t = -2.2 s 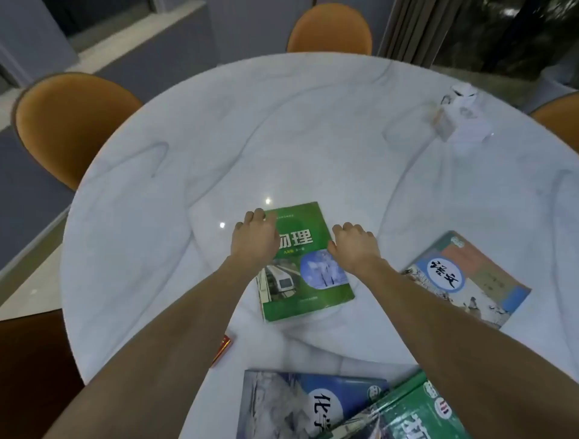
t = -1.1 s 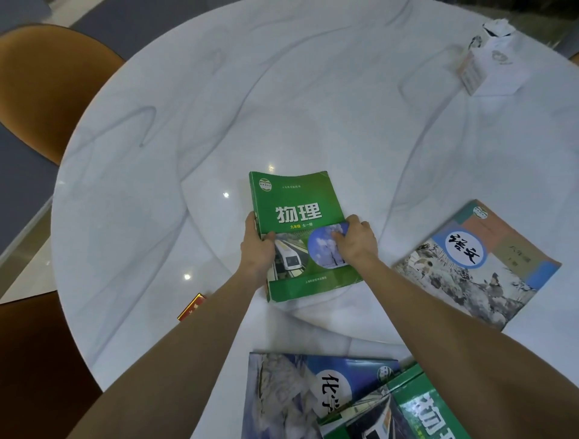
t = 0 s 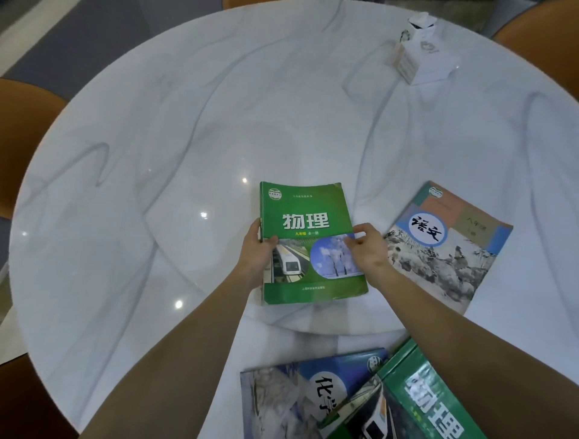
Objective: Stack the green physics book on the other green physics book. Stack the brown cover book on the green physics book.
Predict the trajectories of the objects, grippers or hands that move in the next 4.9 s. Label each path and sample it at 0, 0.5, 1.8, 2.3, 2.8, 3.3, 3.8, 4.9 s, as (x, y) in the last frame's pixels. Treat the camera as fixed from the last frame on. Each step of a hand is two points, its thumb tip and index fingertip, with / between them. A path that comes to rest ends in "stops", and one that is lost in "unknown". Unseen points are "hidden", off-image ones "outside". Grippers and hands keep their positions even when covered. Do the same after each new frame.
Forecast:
brown cover Chinese textbook: (443, 246) (443, 246) (445, 253) (445, 253) (452, 243) (374, 222) (312, 238) (311, 245)
left hand: (274, 240)/(269, 220) (269, 250)/(265, 242) (408, 232)/(404, 217) (411, 225)/(406, 224) (409, 224)/(407, 216) (325, 214)/(317, 208) (268, 238)/(263, 232) (270, 252)/(262, 251)
right hand: (349, 237)/(352, 231) (359, 248)/(359, 243) (472, 262)/(487, 260) (467, 269)/(485, 272) (499, 262)/(497, 252) (416, 221)/(411, 222) (352, 227)/(351, 224) (347, 236)/(353, 246)

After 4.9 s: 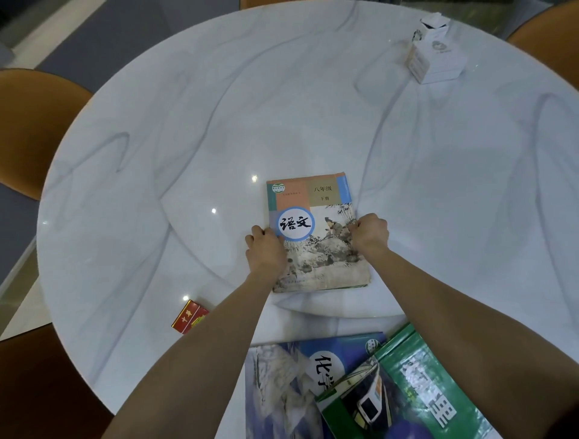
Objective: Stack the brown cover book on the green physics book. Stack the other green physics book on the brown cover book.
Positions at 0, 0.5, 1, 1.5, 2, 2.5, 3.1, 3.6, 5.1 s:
worn green physics book with red logo: (405, 399) (405, 399) (405, 399) (396, 396) (395, 392) (404, 391) (390, 309) (332, 239) (317, 230)
left hand: (277, 237)/(269, 236) (299, 239)/(296, 231) (396, 286)/(391, 270) (405, 348)/(402, 328) (395, 374)/(380, 352) (389, 388)/(405, 349) (352, 307)/(358, 273) (294, 242)/(289, 218) (284, 236)/(271, 234)
right hand: (351, 224)/(357, 234) (359, 244)/(367, 252) (460, 325)/(456, 323) (479, 434)/outside outside outside (453, 365)/(448, 340) (381, 250)/(370, 237) (353, 228)/(355, 237)

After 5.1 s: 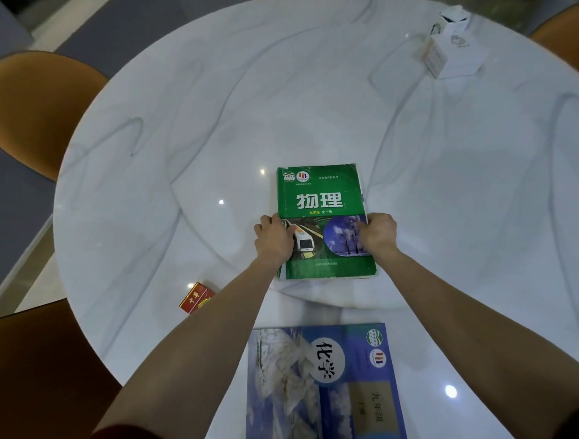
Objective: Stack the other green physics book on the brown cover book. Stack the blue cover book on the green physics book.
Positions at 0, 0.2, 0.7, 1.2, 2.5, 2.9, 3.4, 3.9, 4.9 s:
blue cover chemistry book: (322, 387) (322, 387) (322, 387) (324, 398) (320, 394) (344, 380) (341, 292) (324, 216) (326, 221)
left hand: (292, 224)/(278, 223) (289, 224)/(278, 224) (310, 256)/(310, 245) (327, 326)/(329, 310) (313, 343)/(328, 336) (323, 319)/(333, 309) (299, 259)/(304, 249) (280, 207)/(280, 199) (284, 220)/(278, 217)
right hand: (360, 220)/(361, 230) (365, 223)/(366, 234) (378, 268)/(378, 263) (389, 369)/(387, 364) outside (395, 427)/(401, 423) (397, 303)/(399, 290) (366, 211)/(365, 201) (367, 210)/(366, 212)

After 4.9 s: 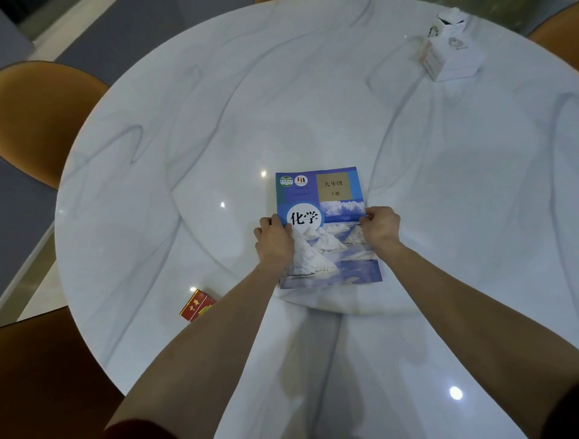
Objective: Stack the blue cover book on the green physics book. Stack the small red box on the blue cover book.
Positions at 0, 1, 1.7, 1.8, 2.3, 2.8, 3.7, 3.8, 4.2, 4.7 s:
small red box: (199, 307) (199, 307) (212, 309) (214, 307) (216, 308) (227, 270) (452, 270) (472, 274) (544, 287) (556, 277)
left hand: (284, 226)/(278, 224) (226, 245)/(224, 234) (212, 321)/(189, 299) (219, 324)/(192, 299) (218, 329)/(197, 298) (228, 298)/(209, 254) (469, 309)/(467, 246) (493, 314)/(492, 254) (577, 319)/(568, 266) outside/(572, 258)
right hand: (367, 215)/(365, 217) (289, 229)/(291, 225) (211, 295)/(215, 285) (211, 297)/(216, 286) (212, 306)/(216, 305) (221, 272)/(225, 260) (472, 279)/(471, 266) (498, 285)/(496, 273) (577, 295)/(574, 283) outside

